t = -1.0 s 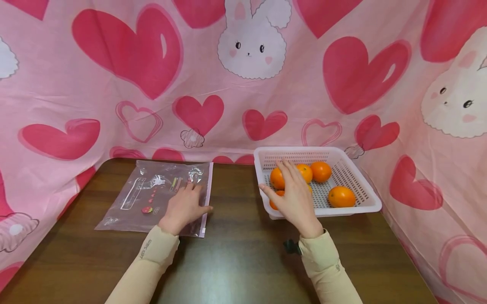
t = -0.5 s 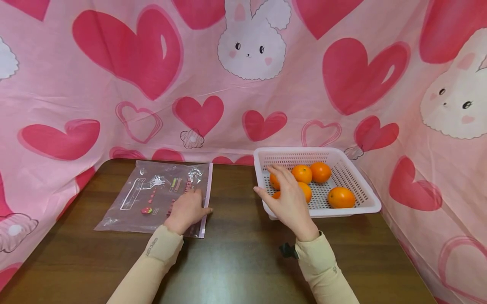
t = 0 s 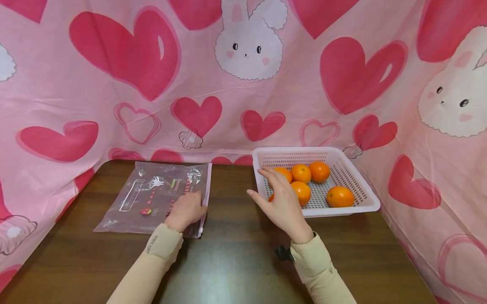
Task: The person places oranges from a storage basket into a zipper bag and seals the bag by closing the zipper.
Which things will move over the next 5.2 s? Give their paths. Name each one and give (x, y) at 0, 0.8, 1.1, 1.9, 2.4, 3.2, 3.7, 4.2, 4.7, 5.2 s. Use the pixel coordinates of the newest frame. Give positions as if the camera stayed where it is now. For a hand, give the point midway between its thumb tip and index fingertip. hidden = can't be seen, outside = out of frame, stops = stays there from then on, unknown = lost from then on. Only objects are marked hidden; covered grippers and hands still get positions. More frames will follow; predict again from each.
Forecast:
clear zipper bag with pink rim: (157, 198) (166, 194) (170, 193) (182, 189) (190, 188) (204, 186) (208, 187) (219, 174) (212, 190) (209, 193)
left hand: (201, 208) (201, 201) (201, 199) (205, 197) (205, 196) (182, 173) (198, 159) (188, 144) (202, 147) (207, 152)
right hand: (254, 182) (243, 186) (240, 188) (224, 191) (224, 192) (233, 186) (240, 167) (263, 151) (255, 153) (268, 161)

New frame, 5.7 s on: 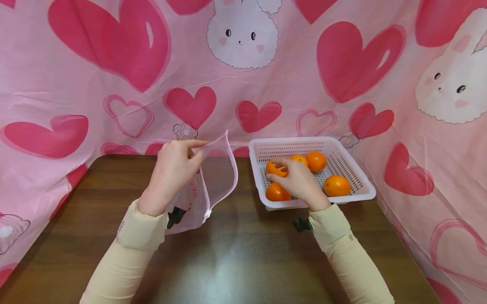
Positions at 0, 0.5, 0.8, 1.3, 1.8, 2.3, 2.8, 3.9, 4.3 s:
clear zipper bag with pink rim: (199, 186) (204, 185) (206, 184) (207, 176) (207, 176) (204, 176) stops
orange: (278, 192) (277, 193) (277, 192) (277, 191) (278, 186) (279, 171) (280, 168) (264, 146) (243, 144)
left hand: (201, 146) (207, 149) (206, 151) (209, 148) (206, 147) (203, 148) (200, 151) (204, 151) (208, 154)
right hand: (270, 170) (271, 185) (271, 188) (273, 191) (273, 186) (277, 172) (277, 167) (265, 144) (247, 145)

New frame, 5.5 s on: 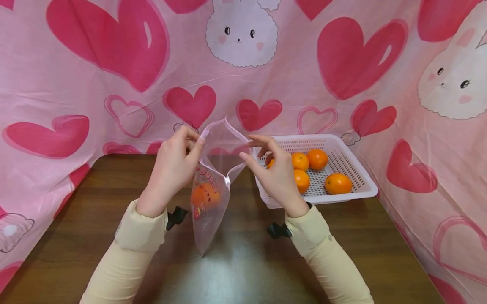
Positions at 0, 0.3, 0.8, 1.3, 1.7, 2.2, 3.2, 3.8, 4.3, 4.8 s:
clear zipper bag with pink rim: (215, 182) (216, 182) (215, 183) (226, 176) (234, 173) (230, 175) (231, 177) (232, 177) (232, 179) (230, 181)
orange: (205, 197) (205, 197) (204, 199) (215, 190) (231, 188) (227, 192) (228, 194) (228, 194) (225, 196) (222, 197)
orange: (301, 182) (301, 182) (301, 182) (301, 182) (301, 182) (301, 182) (293, 182) (293, 174) (297, 166) (294, 153)
left hand: (200, 142) (199, 143) (198, 143) (212, 137) (212, 135) (207, 139) (213, 141) (213, 141) (216, 140) (217, 140)
right hand: (245, 146) (260, 141) (279, 143) (285, 147) (289, 151) (297, 160) (297, 180) (299, 174) (299, 163) (296, 147)

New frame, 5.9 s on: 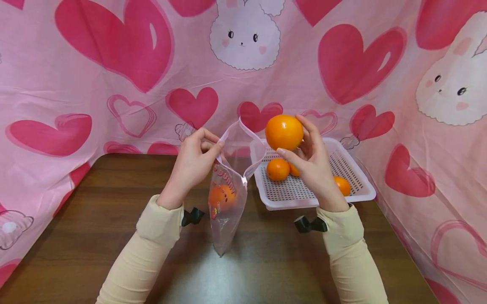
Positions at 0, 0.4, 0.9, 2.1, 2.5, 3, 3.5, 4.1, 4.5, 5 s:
orange: (222, 198) (223, 198) (220, 201) (221, 213) (220, 214) (220, 217) stops
orange: (284, 133) (239, 168) (229, 177) (224, 187) (223, 189) (222, 192) stops
orange: (341, 186) (341, 186) (341, 186) (341, 186) (341, 186) (334, 186) (334, 185) (332, 182) (327, 171) (316, 160)
right hand: (288, 131) (282, 133) (284, 137) (315, 149) (328, 158) (332, 178) (332, 184) (332, 182) (326, 171) (317, 159)

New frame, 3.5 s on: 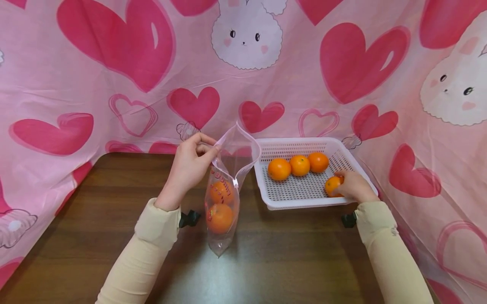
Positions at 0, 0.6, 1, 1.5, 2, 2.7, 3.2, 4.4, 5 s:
orange: (336, 187) (334, 183) (329, 172) (318, 162) (309, 151) (292, 138) (277, 127) (229, 168) (228, 167)
right hand: (334, 185) (334, 182) (328, 171) (319, 159) (312, 148) (297, 139) (281, 132) (271, 129) (286, 136)

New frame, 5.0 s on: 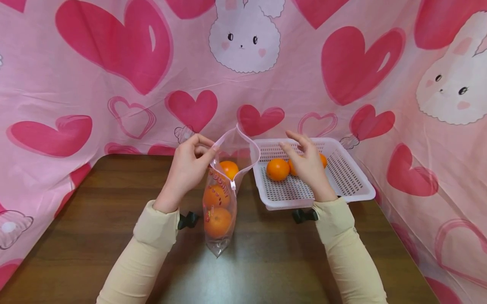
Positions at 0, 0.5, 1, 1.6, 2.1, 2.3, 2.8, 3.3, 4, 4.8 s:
orange: (278, 170) (278, 169) (281, 179) (285, 185) (286, 177) (285, 172) (282, 162) (281, 147) (266, 137) (245, 147)
right hand: (284, 138) (281, 168) (281, 176) (283, 183) (285, 174) (285, 169) (282, 159) (285, 144) (271, 135) (247, 145)

